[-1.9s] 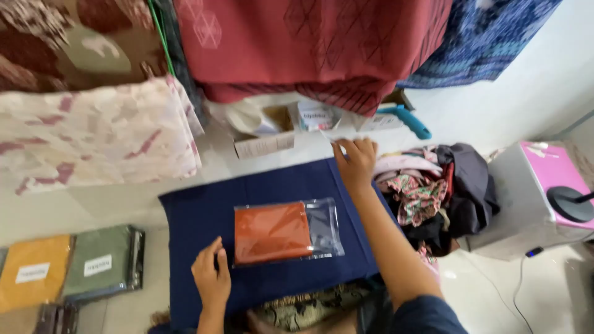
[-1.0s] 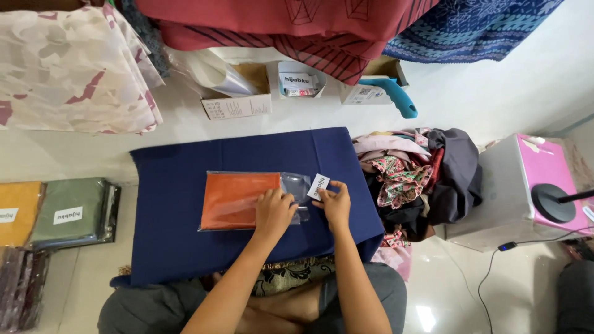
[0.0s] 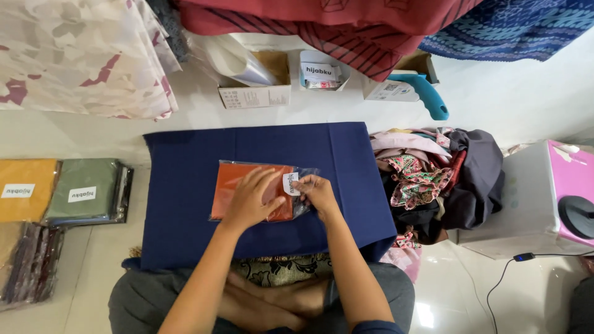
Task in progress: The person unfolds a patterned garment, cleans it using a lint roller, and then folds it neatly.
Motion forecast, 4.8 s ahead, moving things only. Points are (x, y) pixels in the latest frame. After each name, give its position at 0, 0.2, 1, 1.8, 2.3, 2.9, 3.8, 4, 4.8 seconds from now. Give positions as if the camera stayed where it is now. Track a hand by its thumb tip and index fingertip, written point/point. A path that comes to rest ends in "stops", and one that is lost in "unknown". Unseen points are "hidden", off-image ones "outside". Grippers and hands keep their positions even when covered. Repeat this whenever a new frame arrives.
orange cloth in clear plastic bag: (256, 192) (256, 192) (256, 192) (253, 192) (254, 193) (254, 193) (259, 191) (259, 191) (285, 160)
white hijabku label card: (291, 184) (293, 180) (271, 189) (257, 196) (258, 196) (256, 197) (257, 195) (256, 193) (294, 184)
left hand: (286, 198)/(281, 173) (288, 212)/(284, 176) (267, 213)/(261, 176) (270, 211)/(261, 177) (269, 212)/(261, 178) (269, 213)/(261, 179) (291, 171)/(290, 160) (297, 169)/(295, 165) (261, 123)/(256, 121)
right hand: (292, 184)/(299, 185) (296, 181)/(299, 179) (279, 196)/(279, 186) (267, 198)/(264, 192) (274, 199)/(270, 198) (282, 203)/(272, 201) (317, 204)/(326, 189) (322, 201)/(333, 187) (322, 124)/(333, 98)

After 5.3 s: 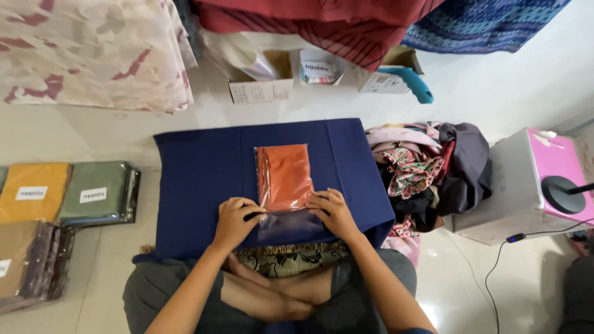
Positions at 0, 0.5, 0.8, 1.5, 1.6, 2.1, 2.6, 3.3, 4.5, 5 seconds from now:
left hand: (262, 217)/(264, 214) (262, 212)/(261, 216) (263, 205)/(260, 210) (260, 205)/(251, 199) (259, 200)/(248, 187) (285, 168)/(276, 149) stops
right hand: (309, 210)/(308, 201) (315, 209)/(315, 209) (315, 199)/(312, 200) (276, 172)/(277, 152) (276, 171)/(277, 152) (279, 180)/(275, 155) stops

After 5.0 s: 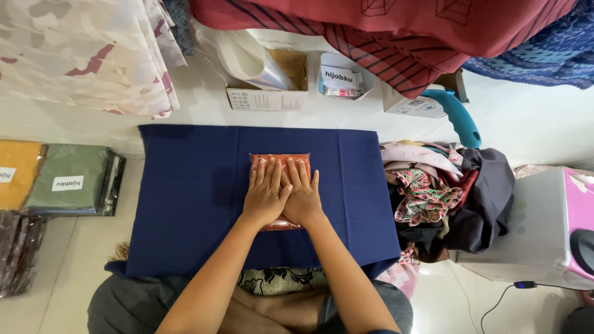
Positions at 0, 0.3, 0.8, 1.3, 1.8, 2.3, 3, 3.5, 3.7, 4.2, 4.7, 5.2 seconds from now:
orange cloth in clear plastic bag: (280, 191) (281, 191) (280, 191) (280, 192) (280, 193) (283, 194) (280, 192) (279, 193) (280, 193) (283, 192) (283, 217) (280, 219)
left hand: (291, 187)/(278, 163) (291, 188)/(279, 162) (291, 188)/(279, 162) (292, 187)/(278, 163) (290, 188)/(279, 164) (281, 181)/(278, 161) (283, 181)/(276, 161) (283, 182)/(276, 162) (284, 181)/(276, 162) (282, 224)/(277, 218) (262, 190)/(266, 190) (270, 191)/(263, 176)
right hand: (282, 196)/(277, 169) (282, 196)/(276, 169) (280, 194)/(277, 167) (280, 195)/(277, 168) (279, 195)/(277, 169) (289, 179)/(291, 161) (284, 185)/(282, 164) (285, 184)/(281, 165) (284, 185)/(281, 166) (294, 233)/(299, 206) (308, 193)/(309, 189) (293, 191)/(296, 180)

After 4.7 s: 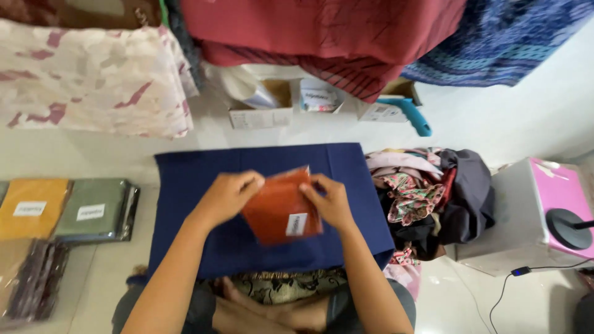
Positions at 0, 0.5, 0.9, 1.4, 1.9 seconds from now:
white hijabku label card: (296, 225) (292, 228) (288, 230) (285, 233) (294, 227)
left hand: (261, 184)/(264, 186) (269, 195)/(263, 182) (273, 203)/(269, 184) (274, 200)/(268, 183) (280, 199)/(276, 189)
right hand: (301, 187)/(302, 184) (289, 192)/(291, 182) (278, 203)/(280, 184) (278, 201)/(280, 184) (325, 188)/(321, 177)

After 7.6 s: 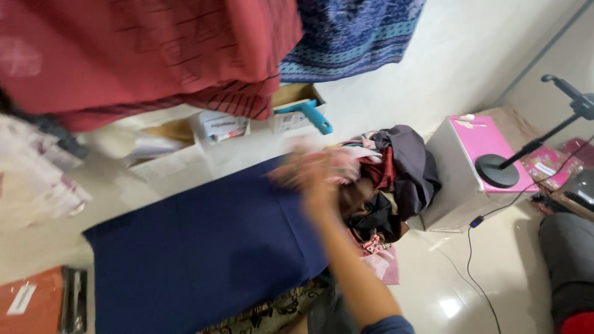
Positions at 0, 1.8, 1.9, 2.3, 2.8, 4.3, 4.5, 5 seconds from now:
mauve garment with pink patterned border: (317, 167) (217, 255) (197, 284) (197, 281) (220, 299) outside outside outside
right hand: (310, 177)/(304, 177) (220, 230)/(200, 205) (209, 255)/(183, 231) (214, 297)/(192, 272) (240, 317)/(227, 270) outside outside outside

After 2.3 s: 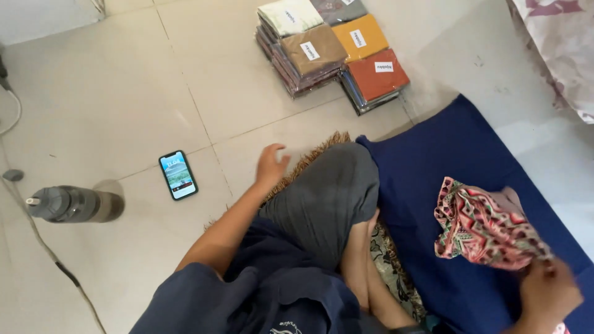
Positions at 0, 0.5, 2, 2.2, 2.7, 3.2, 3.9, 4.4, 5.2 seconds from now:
mauve garment with pink patterned border: (487, 227) (450, 241) (343, 215) (342, 218) (356, 221) (327, 207) (338, 214) (359, 222) (345, 242)
left hand: (288, 156)/(284, 147) (383, 192)/(387, 185) (308, 171)/(300, 163) (358, 190)/(361, 176) (357, 197)/(359, 186) (310, 157)/(316, 128) (333, 158)/(333, 142) (331, 164)/(332, 157) (314, 166)/(295, 169)
right hand: (477, 247)/(491, 218) (445, 267)/(477, 244) (374, 263)/(372, 257) (376, 238)/(384, 237) (409, 236)/(418, 237) (376, 220)/(383, 211) (416, 264)/(431, 266) (520, 305)/(518, 306) outside

